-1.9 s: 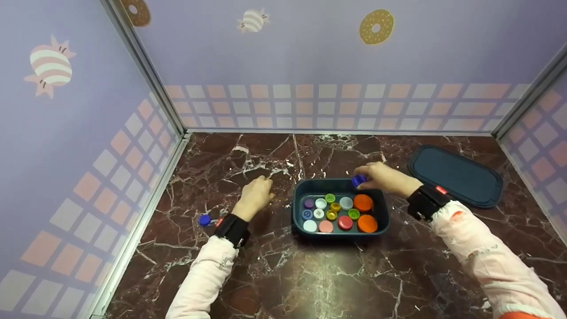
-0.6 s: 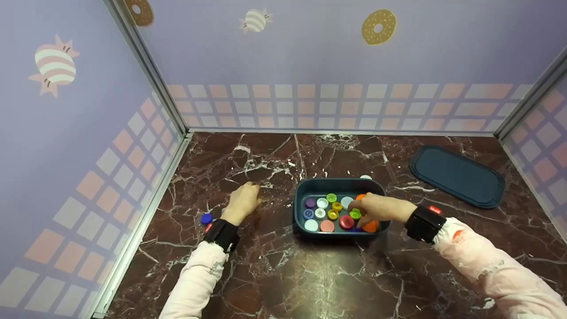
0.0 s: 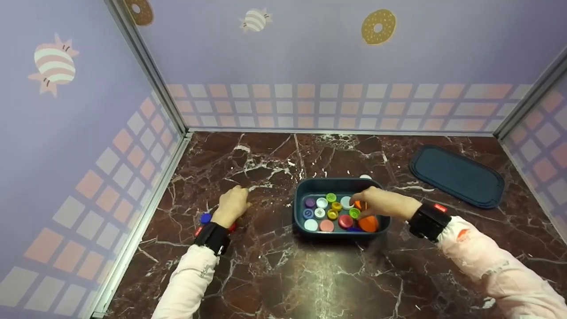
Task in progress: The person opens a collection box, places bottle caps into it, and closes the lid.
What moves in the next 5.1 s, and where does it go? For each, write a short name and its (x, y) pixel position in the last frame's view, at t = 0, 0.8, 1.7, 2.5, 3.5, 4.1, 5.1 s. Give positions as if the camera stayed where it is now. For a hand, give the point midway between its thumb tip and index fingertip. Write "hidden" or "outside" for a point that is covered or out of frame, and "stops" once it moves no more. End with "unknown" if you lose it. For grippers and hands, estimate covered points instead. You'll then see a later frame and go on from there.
red bottle cap: (233, 227) (233, 227) (234, 225) (255, 202) (313, 203) (319, 213) (320, 219)
left hand: (246, 198) (234, 217) (231, 216) (250, 200) (309, 200) (315, 210) (314, 204)
right hand: (350, 210) (350, 207) (354, 189) (373, 166) stops

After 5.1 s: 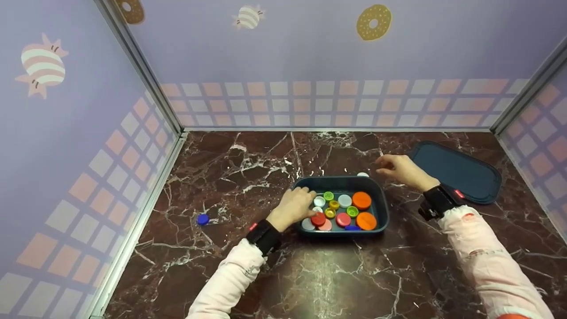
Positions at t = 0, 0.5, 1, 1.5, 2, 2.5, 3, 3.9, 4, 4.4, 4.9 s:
white bottle cap: (362, 175) (362, 175) (362, 175) (362, 175) (362, 174) (366, 174) (370, 174) (373, 165) (371, 166) (365, 183) (367, 201)
left hand: (311, 203) (301, 197) (288, 192) (281, 194) (279, 196) (276, 197) (274, 199) (272, 201) (272, 201) (269, 201) (268, 203)
right hand: (374, 165) (369, 168) (361, 170) (354, 173) (355, 174) (358, 172) (365, 170) (368, 163) (365, 164) (359, 182) (362, 201)

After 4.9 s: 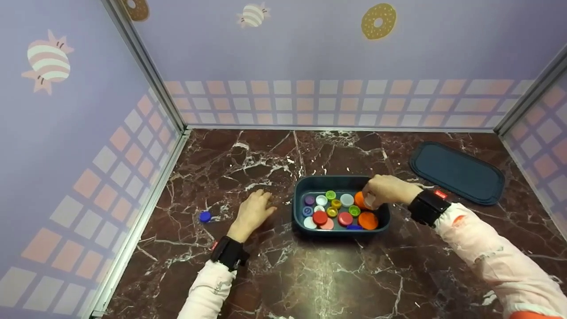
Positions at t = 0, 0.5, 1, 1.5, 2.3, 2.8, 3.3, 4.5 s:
blue bottle cap: (205, 216) (205, 216) (205, 216) (205, 216) hidden hidden hidden (287, 189)
left hand: (270, 201) (266, 201) (258, 199) (231, 200) (214, 203) (210, 205) (206, 205) (285, 186)
right hand: (364, 200) (365, 203) (361, 197) (361, 191) (368, 174) (378, 178) (377, 190) (376, 195)

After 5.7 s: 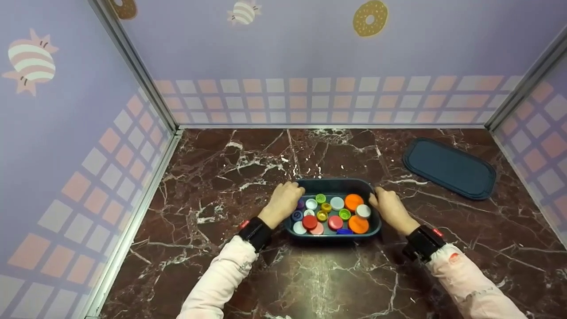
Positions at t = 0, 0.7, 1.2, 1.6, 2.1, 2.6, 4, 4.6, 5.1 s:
left hand: (295, 194) (287, 185) (269, 179) (244, 184) (215, 195) (233, 207) (282, 199) (281, 186) (282, 200)

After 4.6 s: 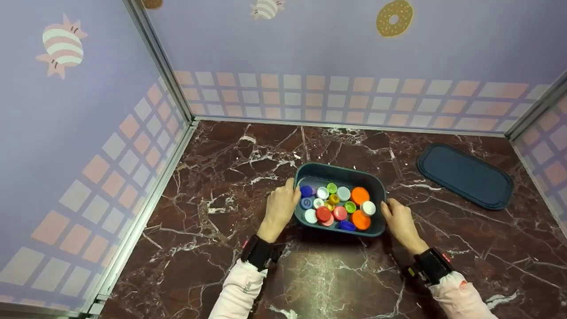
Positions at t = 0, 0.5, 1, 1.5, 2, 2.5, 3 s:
dark teal plastic box: (339, 199) (344, 203) (343, 204) (338, 195) (334, 200) (330, 208) (332, 202)
left hand: (293, 182) (293, 196) (292, 196) (288, 181) (286, 183) (280, 192) (285, 188)

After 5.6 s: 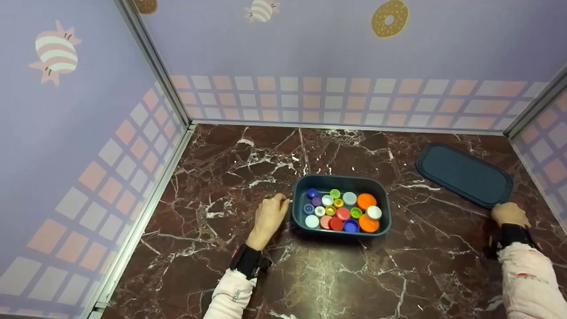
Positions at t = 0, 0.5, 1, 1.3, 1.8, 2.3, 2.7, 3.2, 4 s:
dark teal box lid: (464, 175) (465, 176) (464, 171) (459, 168) (436, 151) (392, 145) (370, 148) (348, 147) (325, 137)
left hand: (284, 196) (281, 198) (281, 197) (281, 198) (281, 196) (288, 187) (324, 172) (373, 153) (367, 142)

